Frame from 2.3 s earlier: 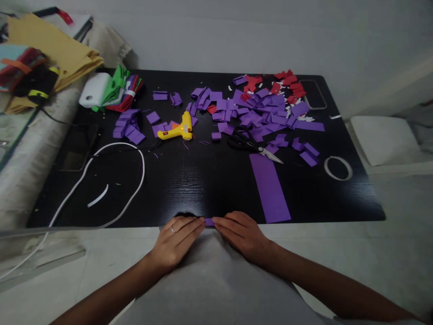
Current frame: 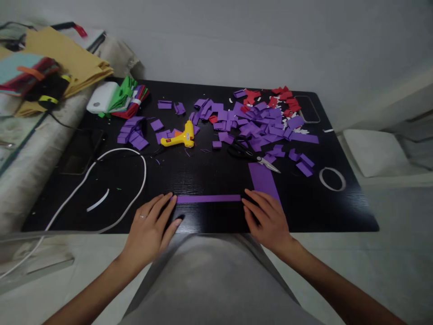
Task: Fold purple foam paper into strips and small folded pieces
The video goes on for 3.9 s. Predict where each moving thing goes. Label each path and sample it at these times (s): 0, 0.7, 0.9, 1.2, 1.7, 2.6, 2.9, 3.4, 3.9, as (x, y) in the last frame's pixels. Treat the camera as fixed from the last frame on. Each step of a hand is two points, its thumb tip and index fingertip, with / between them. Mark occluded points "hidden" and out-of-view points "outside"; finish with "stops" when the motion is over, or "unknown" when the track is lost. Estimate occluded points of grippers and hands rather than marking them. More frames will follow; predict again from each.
folded purple paper strip: (208, 199) (206, 189) (206, 188) (207, 187) stops
left hand: (177, 217)/(178, 198) (188, 203)/(181, 183) (200, 202)/(194, 181) (206, 202)/(208, 185) (205, 202)/(207, 185) (211, 205)/(208, 183) (218, 207)/(215, 184) (194, 203)/(193, 184) (174, 198)/(176, 184)
right hand: (246, 208)/(239, 201) (201, 216)/(206, 186) (201, 217)/(205, 186) (203, 214)/(206, 186) (204, 213)/(207, 185) (222, 212)/(228, 184) stops

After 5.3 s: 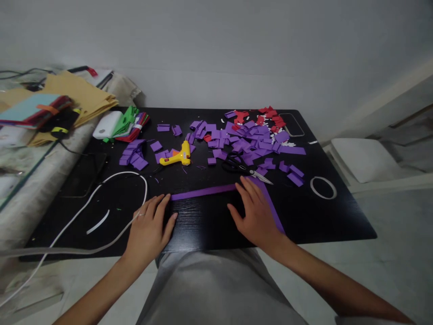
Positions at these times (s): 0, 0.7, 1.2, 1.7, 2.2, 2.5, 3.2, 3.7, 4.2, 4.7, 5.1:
folded purple paper strip: (205, 191) (202, 185) (212, 178) (212, 181) (215, 183) (213, 182) (211, 181) (210, 180) (211, 180) (203, 173) (204, 174)
left hand: (175, 213)/(171, 196) (164, 151)/(169, 151) (208, 170)/(209, 170) (214, 178)/(209, 178) (215, 179)/(210, 178) (214, 179)/(208, 174) (214, 186)/(212, 162) (215, 187)/(207, 160) (213, 182)/(207, 185) (206, 171)/(203, 179) (211, 177)/(204, 174)
right hand: (232, 204)/(234, 183) (206, 188)/(200, 180) (212, 178)/(212, 173) (210, 183)/(214, 179) (211, 180)/(213, 177) (212, 179)/(218, 170) (212, 182)/(213, 169) (213, 183)/(209, 168) (215, 178)/(215, 166) (207, 189)/(211, 175) (214, 177)/(215, 175)

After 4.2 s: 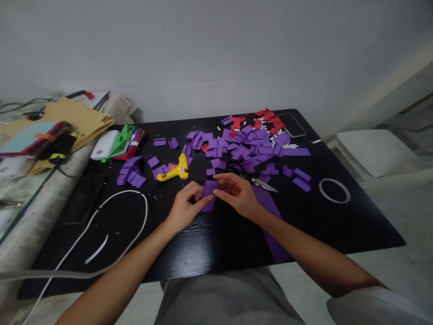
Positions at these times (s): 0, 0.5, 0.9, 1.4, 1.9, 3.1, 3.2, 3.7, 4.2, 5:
folded purple paper strip: (210, 195) (201, 188) (202, 188) (204, 188) (204, 188) (205, 186) (205, 186) (205, 185) stops
left hand: (213, 196)/(207, 200) (204, 185)/(202, 193) (209, 191)/(203, 188) (206, 188)/(198, 179) (203, 184)/(199, 189) (201, 182)/(197, 188) (200, 181)/(197, 186) (195, 179)/(193, 184) stops
right hand: (213, 193)/(212, 179) (206, 205)/(210, 189) (212, 192)/(214, 188) (212, 193)/(215, 186) (212, 189)/(216, 185) (214, 185)/(215, 182) (215, 185)/(215, 182) (216, 183)/(216, 182) stops

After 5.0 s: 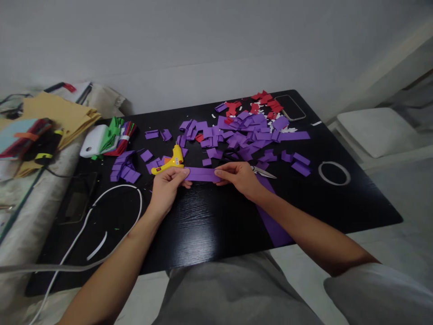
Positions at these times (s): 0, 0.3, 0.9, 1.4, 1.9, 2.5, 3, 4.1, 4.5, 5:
folded purple paper strip: (202, 174) (202, 174) (201, 175) (199, 200) (199, 199) (201, 205) (207, 176) (208, 185) (204, 179) (200, 183)
left hand: (191, 170)/(188, 174) (191, 170)/(189, 174) (187, 171)/(187, 176) (202, 184)/(199, 186) (207, 185)/(203, 188) (210, 192)/(206, 195) (196, 175)/(194, 176) (199, 179)/(198, 178) (193, 175)/(192, 177) (196, 179)/(196, 183)
right hand: (213, 173)/(213, 171) (214, 172)/(214, 170) (212, 175)/(213, 176) (202, 199)/(206, 196) (207, 183)/(210, 185) (207, 188)/(208, 189) (219, 165)/(222, 166) (210, 183)/(204, 180) (214, 172)/(217, 164) (211, 177)/(214, 169)

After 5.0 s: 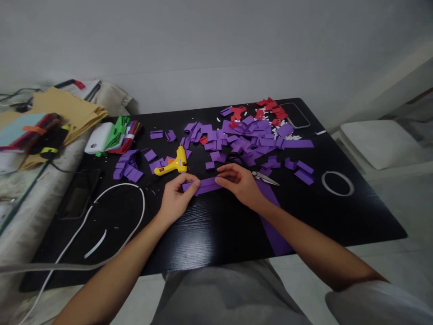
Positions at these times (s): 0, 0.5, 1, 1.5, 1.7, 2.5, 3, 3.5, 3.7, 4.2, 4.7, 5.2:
folded purple paper strip: (203, 186) (200, 205) (200, 208) (209, 217) (205, 213) (209, 218) (204, 209) (213, 211) (215, 215) (223, 201) (218, 209) (217, 210)
left hand: (199, 181)/(199, 186) (207, 190)/(206, 191) (209, 189)/(207, 192) (209, 197)/(207, 199) (206, 192)/(204, 196) (210, 200)/(208, 203) (202, 189)/(200, 193) (207, 192)/(205, 196) (209, 196)/(207, 198) (198, 194)/(197, 194) (206, 188)/(202, 193) (207, 188)/(201, 192)
right hand: (215, 180)/(218, 172) (211, 194)/(212, 179) (210, 195)/(211, 194) (211, 198)/(213, 198) (212, 195)/(214, 196) (212, 202)/(212, 201) (213, 191)/(214, 191) (210, 195)/(211, 195) (211, 198)/(211, 198) (217, 188)/(218, 188) (214, 191)/(215, 192) (213, 192)/(214, 193)

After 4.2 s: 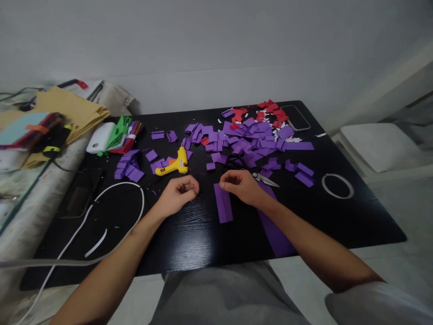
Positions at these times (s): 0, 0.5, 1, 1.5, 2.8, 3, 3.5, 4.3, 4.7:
folded purple paper strip: (223, 202) (218, 210) stops
left hand: (199, 194)/(198, 194) (207, 189)/(202, 193) (207, 188)/(201, 192) (202, 190)/(204, 189) (194, 181)/(192, 179) (191, 180)/(191, 175) (196, 182)/(191, 175) (199, 180)/(194, 204) (200, 188)/(191, 214)

